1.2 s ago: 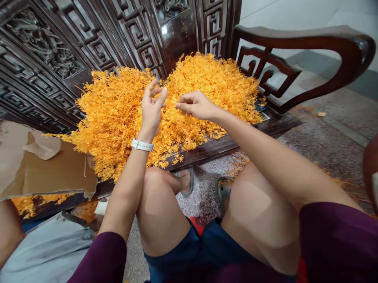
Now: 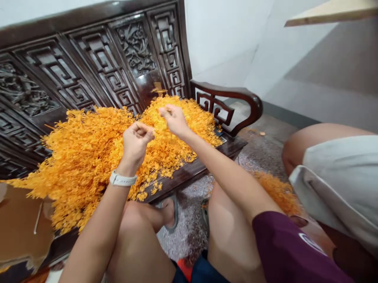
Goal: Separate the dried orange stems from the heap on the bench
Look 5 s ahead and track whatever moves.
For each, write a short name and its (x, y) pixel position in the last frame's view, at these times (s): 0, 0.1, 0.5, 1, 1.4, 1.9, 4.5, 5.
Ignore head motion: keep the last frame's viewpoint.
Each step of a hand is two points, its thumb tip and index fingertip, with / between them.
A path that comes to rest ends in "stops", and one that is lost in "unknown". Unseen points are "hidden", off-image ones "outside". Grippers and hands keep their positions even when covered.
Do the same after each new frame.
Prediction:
thin dried orange branching stem: (158, 94) (192, 91) (212, 106) (211, 107) (199, 97) (165, 103) (135, 130) (119, 136)
left hand: (158, 130)/(149, 132) (169, 140)/(159, 140) (164, 105)/(161, 98) (193, 121)/(183, 130) (149, 105)/(148, 111) (168, 115)/(165, 116) (124, 117)/(123, 124) (104, 118)/(107, 128)
right hand: (160, 106)/(168, 115) (181, 94)/(186, 105) (210, 80)/(210, 99) (211, 80)/(204, 99) (205, 81)/(199, 101) (167, 109)/(166, 120) (157, 161)/(175, 168) (174, 105)/(165, 117)

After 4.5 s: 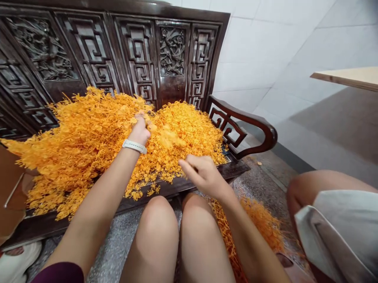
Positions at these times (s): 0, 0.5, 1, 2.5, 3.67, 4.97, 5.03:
thin dried orange branching stem: (151, 126) (134, 127) (157, 123) (198, 149) (158, 146) hidden hidden
left hand: (144, 110)/(142, 116) (127, 104)/(127, 115) (152, 110)/(153, 117) (203, 149)/(197, 145) (160, 128)/(155, 134) unknown
right hand: (179, 166)/(194, 178) (203, 114)/(188, 122) (180, 123)/(177, 123) (208, 140)/(205, 143) (209, 155)/(202, 153) (267, 174)/(252, 177) (285, 188)/(269, 196)

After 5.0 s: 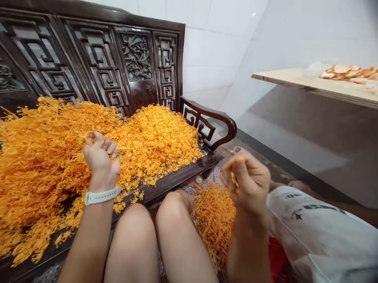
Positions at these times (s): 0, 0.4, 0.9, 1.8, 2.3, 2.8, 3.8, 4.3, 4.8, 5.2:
thin dried orange branching stem: hidden (138, 140) (164, 141) (188, 145) (181, 157) (166, 157) (168, 158) (151, 170) (135, 150) (148, 146)
right hand: (232, 163)/(223, 172) (192, 121)/(177, 129) (174, 134)/(175, 139) (198, 114)/(189, 125) (190, 124)/(177, 127) (176, 146)/(171, 149) (168, 132)/(172, 143) (190, 138)/(191, 156) unknown

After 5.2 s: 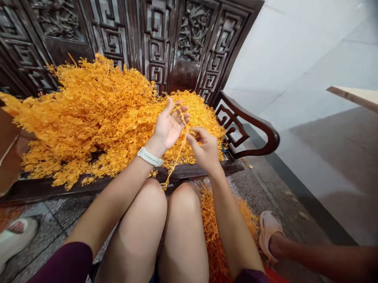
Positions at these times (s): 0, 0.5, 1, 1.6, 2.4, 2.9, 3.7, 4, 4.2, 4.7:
thin dried orange branching stem: (184, 134) (191, 138) (193, 144) (148, 126) (168, 130) (178, 131) (153, 126) (162, 133) (180, 140) (190, 143)
left hand: (175, 99)/(181, 106) (188, 137)/(188, 141) (195, 138)/(188, 144) (155, 117)/(155, 126) (167, 113)/(174, 120) (181, 127)/(180, 129) (161, 126)/(154, 122) (162, 124)/(163, 125) (178, 122)/(175, 126) (200, 148)/(195, 143)
right hand: (188, 135)/(186, 131) (195, 132)/(201, 136) (199, 133)/(201, 139) outside (187, 129)/(194, 123) (192, 130)/(187, 130) (227, 135)/(223, 139) (209, 126)/(206, 124) (206, 124)/(190, 125) (205, 124)/(192, 135)

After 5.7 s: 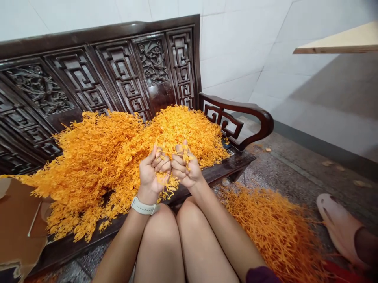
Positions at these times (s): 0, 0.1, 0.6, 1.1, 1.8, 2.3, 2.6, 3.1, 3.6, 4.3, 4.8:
thin dried orange branching stem: (169, 167) (169, 170) (160, 176) (170, 156) (146, 165) (147, 161) (147, 163) (153, 164) (126, 158) (166, 174) (165, 170)
left hand: (156, 144)/(156, 158) (154, 145)/(153, 158) (146, 146)/(148, 160) (174, 161)/(165, 172) (157, 157)/(154, 167) (137, 153)/(137, 147) (143, 156)/(139, 152) (156, 157)/(149, 156) (134, 149)/(132, 149) (163, 163)/(158, 147) (163, 173)/(163, 159)
right hand: (179, 143)/(184, 157) (182, 144)/(185, 158) (195, 122)/(193, 130) (171, 137)/(176, 146) unknown

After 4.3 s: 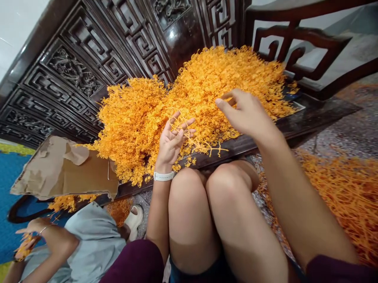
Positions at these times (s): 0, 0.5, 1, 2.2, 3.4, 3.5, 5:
dried orange sprig full of blossoms: hidden hidden hidden hidden (157, 93) (157, 91) outside
left hand: (187, 129)/(181, 112) (187, 140)/(187, 124) (180, 144)/(179, 141) (179, 157)/(180, 155) (154, 112)/(144, 100) (154, 112)/(144, 100) unknown
right hand: (215, 99)/(220, 102) (215, 150)/(226, 159) (317, 199)/(329, 205) (211, 159)/(208, 158) (161, 97)/(164, 96) (162, 96)/(165, 96) outside

